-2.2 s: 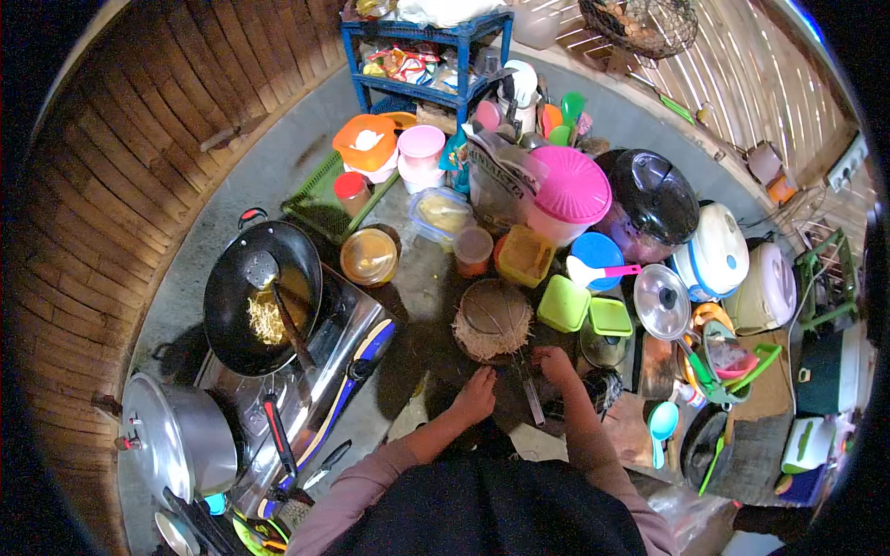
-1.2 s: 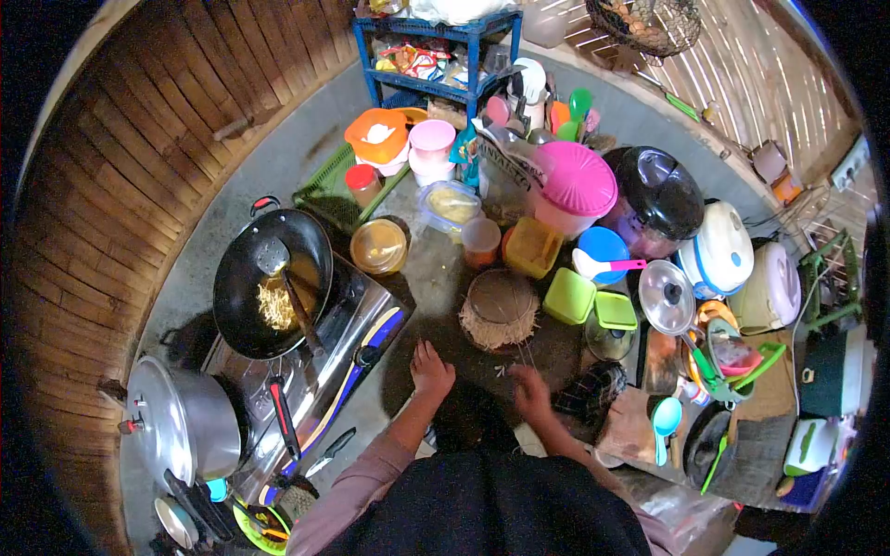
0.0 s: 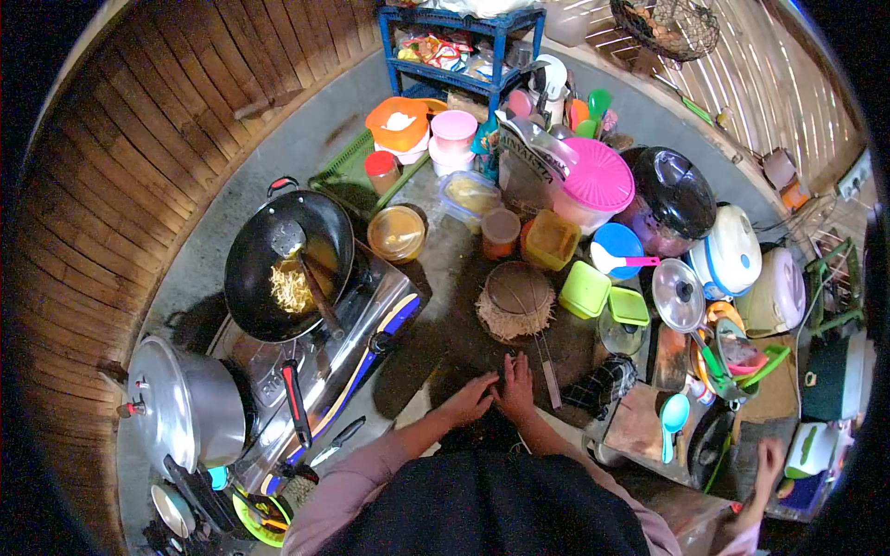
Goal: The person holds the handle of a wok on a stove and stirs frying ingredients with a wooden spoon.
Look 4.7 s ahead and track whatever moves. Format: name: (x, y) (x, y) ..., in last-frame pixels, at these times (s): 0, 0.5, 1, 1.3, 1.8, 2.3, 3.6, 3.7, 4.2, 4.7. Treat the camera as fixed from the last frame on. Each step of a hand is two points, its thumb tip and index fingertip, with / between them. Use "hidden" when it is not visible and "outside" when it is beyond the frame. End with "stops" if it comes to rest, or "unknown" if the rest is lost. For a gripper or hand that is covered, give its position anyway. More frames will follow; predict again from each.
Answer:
left hand: (490, 395)/(495, 371) (481, 374)/(497, 386) (483, 360)/(500, 365) (482, 372)/(493, 378) (481, 369)/(491, 373) (479, 367)/(491, 373) (486, 389)/(503, 393) (503, 403)/(515, 406) (588, 498)/(602, 478) (675, 537)/(671, 539)
right hand: (493, 382)/(509, 351) (498, 377)/(508, 347) (491, 376)/(494, 350) (476, 391)/(476, 368) (485, 386)/(483, 365) (480, 388)/(480, 361) (511, 396)/(504, 391) (517, 393)/(500, 391) (584, 469)/(577, 472) (686, 547)/(684, 542)

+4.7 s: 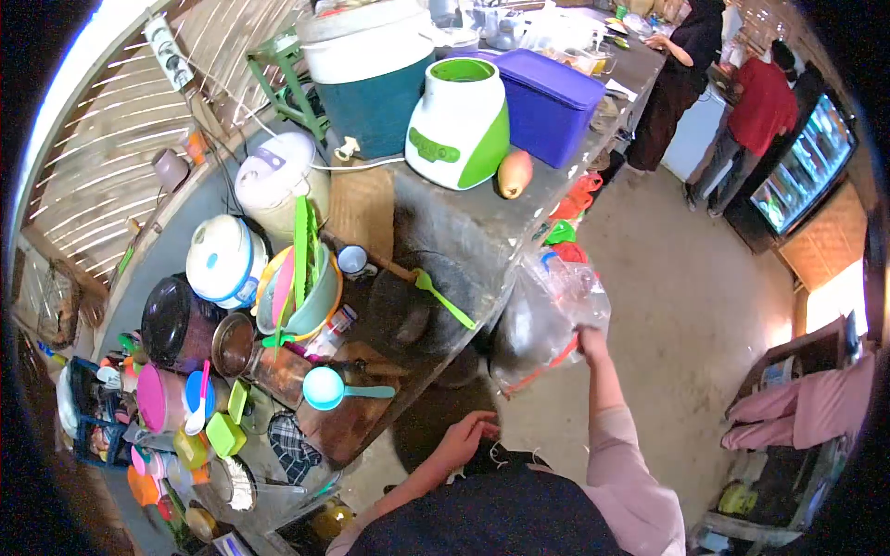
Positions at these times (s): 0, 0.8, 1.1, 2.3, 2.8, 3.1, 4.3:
left hand: (484, 417)/(491, 415) (278, 507)/(290, 485) outside outside outside outside outside
right hand: (579, 324)/(571, 327) (308, 538)/(294, 538) outside outside outside outside outside

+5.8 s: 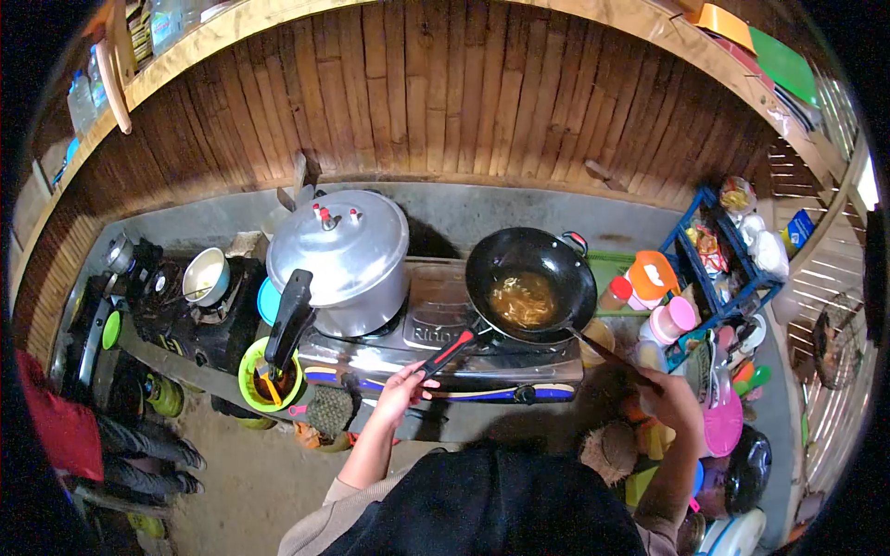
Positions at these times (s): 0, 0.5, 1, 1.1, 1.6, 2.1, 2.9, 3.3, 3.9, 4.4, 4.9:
slotted metal spatula with wooden handle: (598, 347) (543, 316) (537, 322) (532, 307) (555, 301) (596, 335) (550, 308) (559, 309) (601, 351) (569, 347) (566, 313)
left hand: (422, 370)/(427, 359) (419, 371)/(426, 364) (418, 372)/(424, 364) (419, 372)/(424, 363) (415, 369)/(426, 369) (465, 389)/(466, 401) (478, 382)/(469, 385) stops
right hand: (646, 392)/(640, 365) (569, 350)/(571, 331) (566, 356)/(567, 338) (552, 347)/(554, 333) (571, 333)/(574, 315) (634, 376)/(637, 356) (570, 345)/(575, 330) (570, 346)/(578, 330) (632, 393)/(635, 373) (589, 384)/(591, 362) (575, 346)/(581, 328)

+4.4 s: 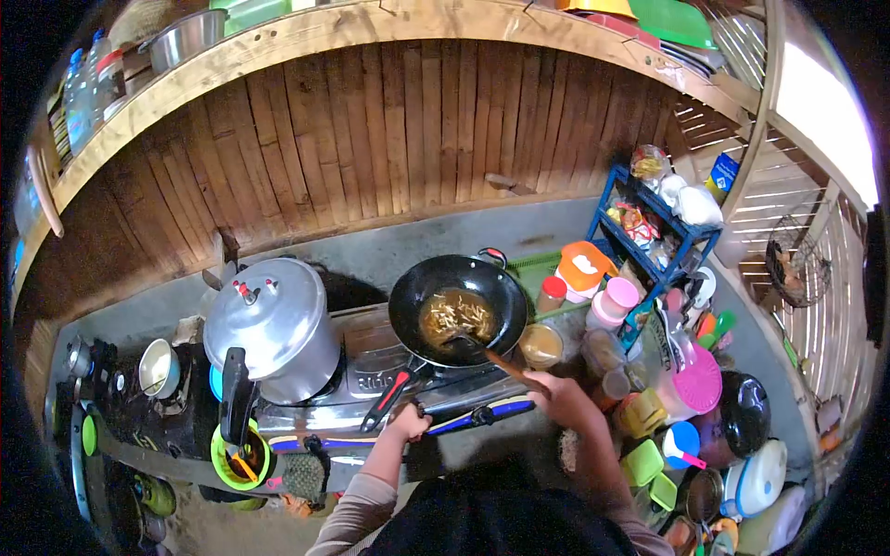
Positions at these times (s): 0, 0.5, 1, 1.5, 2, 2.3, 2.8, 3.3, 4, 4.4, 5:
slotted metal spatula with wooden handle: (501, 363) (491, 330) (520, 357) (526, 365) (487, 332) (497, 327) (525, 355) (513, 358) (493, 327) (518, 353) (501, 363)
right hand: (531, 393)/(528, 371) (509, 359)/(511, 340) (554, 389)/(554, 368) (578, 397)/(577, 373) (513, 360)/(514, 342) (517, 348)/(520, 330) (577, 389)/(574, 369) (556, 390)/(551, 367) (515, 349)/(514, 329) (566, 383)/(562, 363) (547, 391)/(539, 371)

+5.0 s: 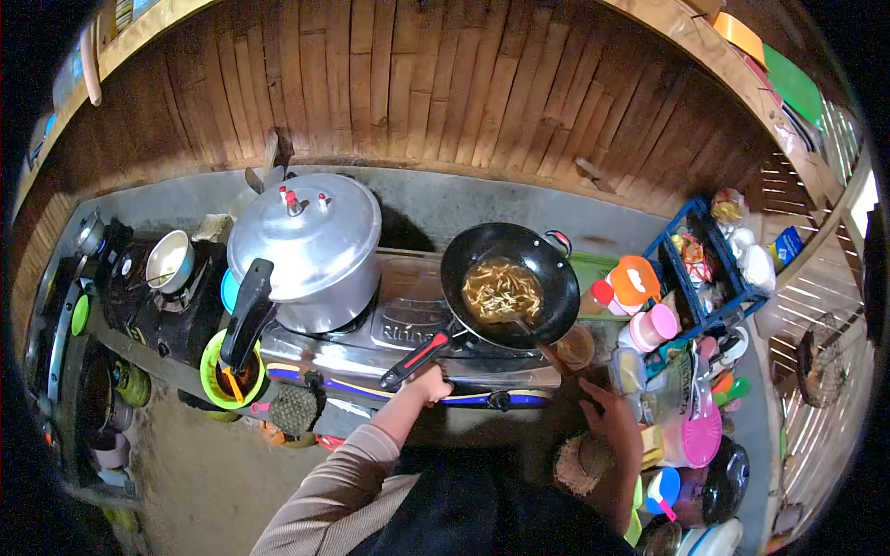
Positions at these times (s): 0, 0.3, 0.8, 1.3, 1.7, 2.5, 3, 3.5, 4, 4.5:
slotted metal spatula with wooden handle: (551, 357) (523, 319) (556, 322) (579, 360) (562, 363) (548, 318) (565, 358) (548, 356) (532, 311) (560, 334)
right hand: (586, 401)/(586, 378) (548, 359)/(548, 339) (569, 357)/(574, 340) (624, 410)/(622, 390) (600, 411)/(601, 386) (563, 355)/(568, 333) (605, 411)/(606, 384) (581, 405)/(582, 378) (545, 346)/(548, 327) (579, 372)/(584, 353)

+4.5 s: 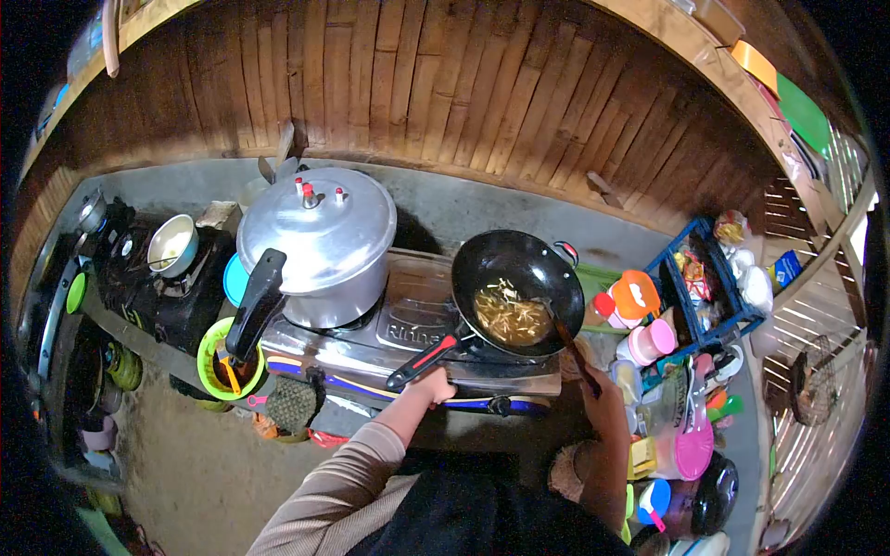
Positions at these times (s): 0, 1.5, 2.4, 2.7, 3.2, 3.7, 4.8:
slotted metal spatula with wooden handle: (567, 342) (549, 314) (582, 369) (553, 361) (549, 313) (577, 364) (532, 320)
right hand: (584, 380)/(590, 362) (557, 350)/(562, 332) (621, 421)/(622, 400) (579, 404)/(580, 380) (561, 351)/(564, 334) (598, 405)/(603, 386) (548, 358)/(552, 340)

